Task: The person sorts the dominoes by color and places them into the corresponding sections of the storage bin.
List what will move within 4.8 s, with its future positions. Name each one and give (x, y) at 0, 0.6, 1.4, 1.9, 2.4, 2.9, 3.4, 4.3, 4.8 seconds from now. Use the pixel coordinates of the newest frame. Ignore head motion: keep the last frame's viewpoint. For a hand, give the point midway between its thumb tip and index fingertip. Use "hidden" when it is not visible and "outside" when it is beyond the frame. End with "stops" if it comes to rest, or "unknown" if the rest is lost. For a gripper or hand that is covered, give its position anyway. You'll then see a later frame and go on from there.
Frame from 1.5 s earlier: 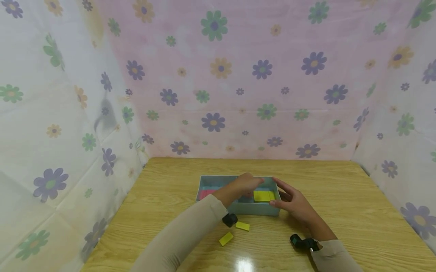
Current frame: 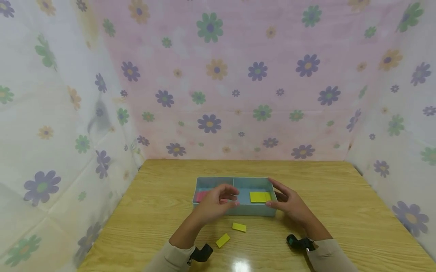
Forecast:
yellow domino: (239, 227) (239, 227) (240, 227) (238, 231) (239, 232) (239, 232) (241, 231) (246, 220) (247, 211)
left hand: (244, 198) (249, 218) (248, 231) (246, 233) (246, 234) (247, 234) (248, 234) (254, 221) (255, 211)

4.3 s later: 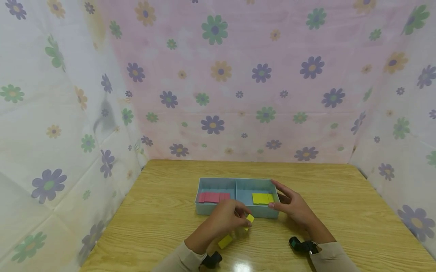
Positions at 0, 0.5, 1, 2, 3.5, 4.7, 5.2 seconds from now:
yellow domino: (249, 221) (250, 212) (249, 206) (249, 192) (249, 187) (249, 193) (249, 198)
left hand: (256, 222) (258, 213) (257, 205) (254, 191) (254, 188) (256, 192) (253, 188)

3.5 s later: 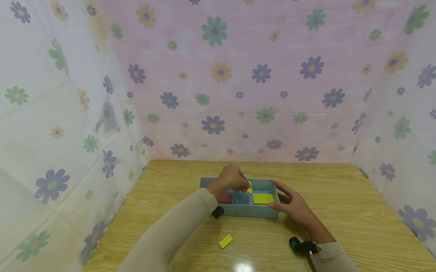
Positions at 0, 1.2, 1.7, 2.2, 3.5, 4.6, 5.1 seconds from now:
yellow domino: (249, 187) (250, 193) (250, 198) stops
left hand: (254, 187) (256, 192) (253, 188) (257, 191) (263, 192) (244, 192) (234, 205)

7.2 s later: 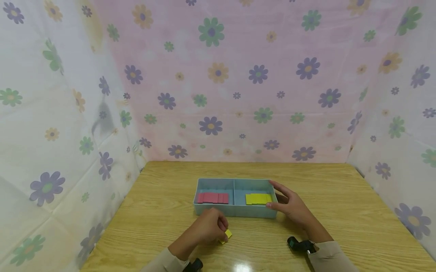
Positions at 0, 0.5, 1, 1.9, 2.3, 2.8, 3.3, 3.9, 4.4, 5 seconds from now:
yellow domino: (226, 236) (227, 236) (228, 231) (235, 214) (236, 205) (237, 194) (239, 189) (241, 189) stops
left hand: (231, 237) (232, 236) (235, 231) (241, 215) (242, 204) (242, 194) (245, 190) stops

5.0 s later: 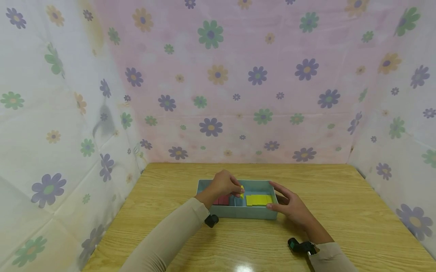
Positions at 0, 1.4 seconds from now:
yellow domino: (242, 192) (243, 202)
left hand: (248, 192) (254, 179)

